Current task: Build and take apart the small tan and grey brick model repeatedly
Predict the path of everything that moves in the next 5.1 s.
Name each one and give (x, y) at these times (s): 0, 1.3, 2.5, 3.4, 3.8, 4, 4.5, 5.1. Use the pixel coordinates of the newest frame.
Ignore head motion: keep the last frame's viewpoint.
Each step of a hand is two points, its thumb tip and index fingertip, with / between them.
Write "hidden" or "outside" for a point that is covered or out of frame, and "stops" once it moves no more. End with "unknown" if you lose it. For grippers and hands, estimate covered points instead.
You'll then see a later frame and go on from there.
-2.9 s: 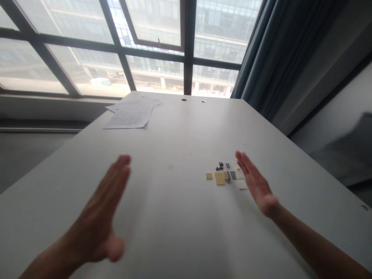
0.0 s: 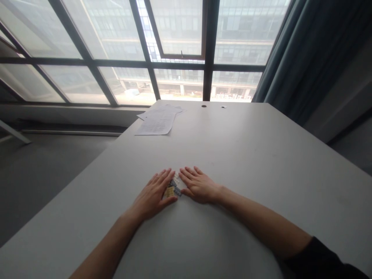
pile of small tan, grey and white bricks: (175, 186) (177, 185) (167, 180) (208, 175) (207, 173) (208, 173) (214, 171) (214, 171)
left hand: (175, 197)/(175, 172) (179, 217)/(174, 162) (165, 188)/(160, 166) (199, 175)/(199, 166) (200, 181)/(200, 174) (199, 181)/(198, 168) (195, 178)/(191, 167) (195, 172)/(199, 163)
right hand: (181, 192)/(179, 174) (323, 231)/(281, 173) (246, 244)/(239, 235) (206, 194)/(213, 166) (206, 184)/(206, 164) (211, 185)/(210, 164) (222, 184)/(220, 170) (222, 182)/(220, 171)

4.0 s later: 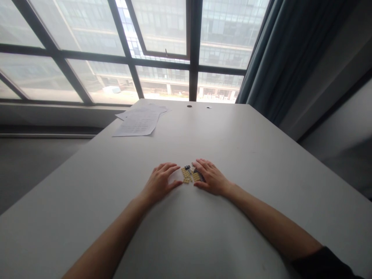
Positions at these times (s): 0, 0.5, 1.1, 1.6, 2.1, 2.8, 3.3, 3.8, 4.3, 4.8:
long tan brick: hidden (177, 173) (181, 169) (184, 167) (193, 183) (195, 190) (183, 192) (175, 195) stops
left hand: (182, 181)/(181, 168) (178, 179)/(175, 168) (179, 173)/(183, 163) (185, 171)/(184, 163) (192, 187)/(194, 177) (189, 197)/(193, 196) (184, 201)/(184, 185) (173, 205)/(176, 188) stops
right hand: (194, 185)/(193, 164) (204, 182)/(203, 169) (205, 181)/(203, 170) (206, 180)/(203, 170) (196, 186)/(193, 186) (199, 188)/(198, 187) (195, 191)/(194, 186) (195, 184)/(190, 170) (189, 182)/(186, 172) (187, 183)/(184, 171)

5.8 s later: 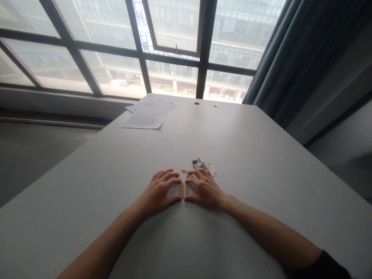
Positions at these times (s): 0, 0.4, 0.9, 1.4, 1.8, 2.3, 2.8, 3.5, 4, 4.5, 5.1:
long tan brick: hidden hidden hidden hidden hidden (195, 170) (194, 186) (186, 190) stops
left hand: (179, 198)/(181, 183) (180, 198)/(182, 183) (180, 197)/(182, 183) (181, 196)/(182, 180) (180, 196)/(182, 180) (180, 196)/(182, 180) (180, 197)/(182, 181) (180, 197)/(182, 183) (180, 191)/(181, 178) (191, 178)/(192, 174) (183, 203)/(185, 182)
right hand: (184, 201)/(184, 183) (186, 198)/(186, 183) (184, 199)/(184, 184) (206, 177)/(203, 167) (200, 178)/(196, 170) (195, 174)/(195, 166) (194, 195)/(192, 181) (185, 199)/(186, 184) (207, 184)/(206, 173) (211, 184)/(209, 174) (205, 179)/(203, 169)

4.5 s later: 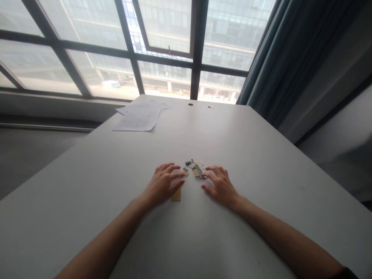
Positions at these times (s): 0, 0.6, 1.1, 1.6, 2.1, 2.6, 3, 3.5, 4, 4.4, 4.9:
short wide tan brick: (196, 173) (196, 173) (196, 173) (196, 173) (196, 173) (196, 173) (196, 174) (198, 177) (196, 182) (194, 184) (191, 183)
left hand: (184, 181)/(186, 176) (176, 207)/(178, 185) (173, 201)/(176, 186) (169, 200)/(173, 186) (169, 202)/(173, 183) (170, 201)/(173, 185) (169, 201)/(173, 184) (192, 185)/(194, 174) (193, 186)/(194, 182) (194, 190)/(194, 184) (190, 188)/(195, 176)
right hand: (204, 185)/(202, 176) (198, 181)/(196, 171) (183, 204)/(178, 200) (180, 206)/(173, 199) (183, 198)/(178, 190) (198, 179)/(195, 170) (197, 178)/(195, 171) (205, 176)/(197, 178) (203, 176)/(194, 184) (195, 191)/(195, 179) (196, 188)/(197, 177)

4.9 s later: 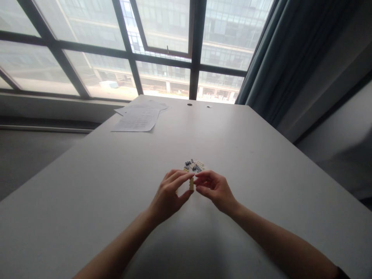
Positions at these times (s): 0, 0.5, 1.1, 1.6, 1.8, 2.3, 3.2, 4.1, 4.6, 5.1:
short wide tan brick: (191, 184) (190, 182) (184, 189) stops
grey brick: hidden hidden hidden (200, 174) (200, 174) (198, 175) (191, 181) (194, 181) (188, 189) (187, 189)
left hand: (191, 188)/(195, 177) (190, 187)/(190, 177) (182, 194)/(188, 186) (182, 193)/(185, 186) (183, 194)/(187, 182) (185, 189)/(188, 179) (185, 183)/(188, 180) (184, 184)/(185, 179) (182, 193)/(184, 186) (183, 194)/(184, 187)
right hand: (197, 188)/(197, 177) (195, 189)/(190, 182) (198, 184)/(195, 181) (209, 170)/(207, 167) (207, 176)/(203, 168) (199, 180)/(196, 172) (194, 183)/(195, 183) (197, 183)/(193, 178) (190, 195)/(187, 186) (188, 196)/(186, 186)

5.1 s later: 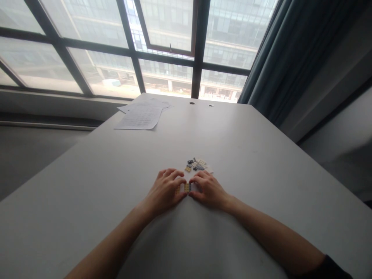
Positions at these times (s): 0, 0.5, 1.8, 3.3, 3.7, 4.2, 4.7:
grey brick: (199, 167) (199, 167) (199, 166) (189, 179) (188, 178) (187, 179) (183, 176)
left hand: (186, 192)/(187, 185) (187, 193)/(188, 179) (177, 174)/(177, 173) (188, 182)/(185, 179) (186, 180)/(184, 178) (187, 185)/(189, 176) (184, 180)/(183, 171)
right hand: (191, 194)/(189, 185) (192, 190)/(191, 178) (200, 167)/(199, 167) (192, 174)/(193, 178) (191, 179)/(191, 178) (187, 184)/(190, 185) (209, 167)/(206, 165)

